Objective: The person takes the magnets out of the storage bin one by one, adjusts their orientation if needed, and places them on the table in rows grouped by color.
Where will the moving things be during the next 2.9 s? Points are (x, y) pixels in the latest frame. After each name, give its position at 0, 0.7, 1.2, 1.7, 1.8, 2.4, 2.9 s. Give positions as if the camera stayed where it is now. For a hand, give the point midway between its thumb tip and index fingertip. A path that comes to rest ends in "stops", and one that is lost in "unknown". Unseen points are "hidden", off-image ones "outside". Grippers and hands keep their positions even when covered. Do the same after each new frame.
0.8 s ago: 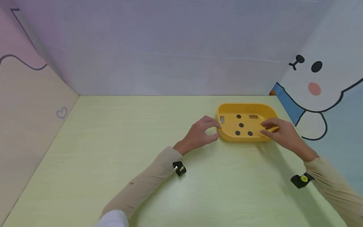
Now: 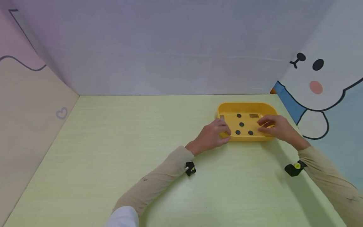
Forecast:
right hand: (257, 127) (252, 130) (249, 133) (248, 133) (248, 133) (247, 132) (249, 129)

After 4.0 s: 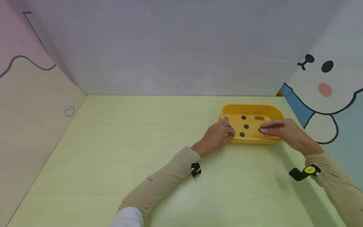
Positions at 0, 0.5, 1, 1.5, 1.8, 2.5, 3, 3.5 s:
round black magnet: (260, 130) (261, 135) (261, 141) (259, 145) (258, 148) (253, 154) stops
right hand: (260, 129) (261, 135) (261, 140) (259, 144) (257, 147) (253, 152) stops

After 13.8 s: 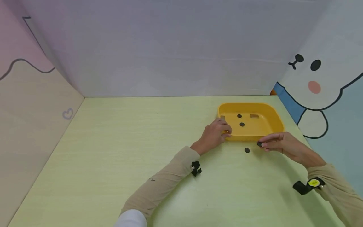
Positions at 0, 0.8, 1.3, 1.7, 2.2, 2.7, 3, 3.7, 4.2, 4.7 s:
right hand: (260, 143) (259, 148) (257, 149) (257, 148) (256, 149) (255, 150) (255, 150) (256, 149) (256, 148) (263, 141)

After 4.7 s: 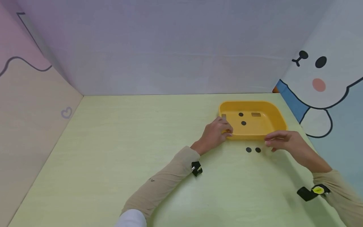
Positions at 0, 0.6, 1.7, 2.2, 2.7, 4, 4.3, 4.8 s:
right hand: (265, 141) (268, 131) (263, 121) (259, 119) (256, 118) (245, 120) (243, 120) (241, 122)

